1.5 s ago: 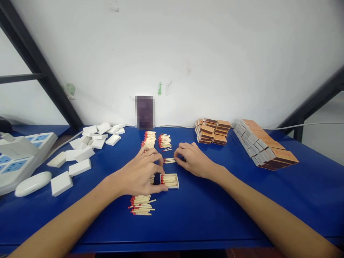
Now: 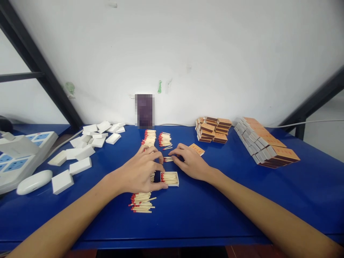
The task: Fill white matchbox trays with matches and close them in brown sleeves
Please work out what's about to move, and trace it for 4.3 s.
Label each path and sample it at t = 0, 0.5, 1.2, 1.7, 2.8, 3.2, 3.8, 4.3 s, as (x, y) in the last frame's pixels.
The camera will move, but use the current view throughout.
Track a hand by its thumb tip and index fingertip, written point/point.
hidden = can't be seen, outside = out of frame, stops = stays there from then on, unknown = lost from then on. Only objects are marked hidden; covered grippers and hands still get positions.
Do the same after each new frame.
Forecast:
right hand: (173, 156)/(168, 158) (171, 159)/(169, 159) (172, 160)/(169, 159) (172, 160)/(170, 158) (170, 159)/(168, 160) (170, 160)/(170, 161) (174, 162)/(175, 165) (176, 162)/(177, 166)

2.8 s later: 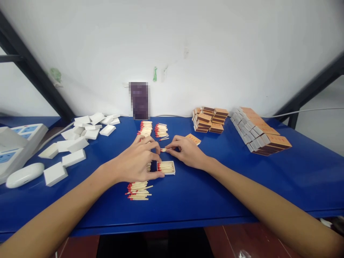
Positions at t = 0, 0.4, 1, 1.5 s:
right hand: (166, 150)/(164, 151) (166, 150)/(166, 152) (170, 152)/(171, 155) (172, 152)/(172, 156)

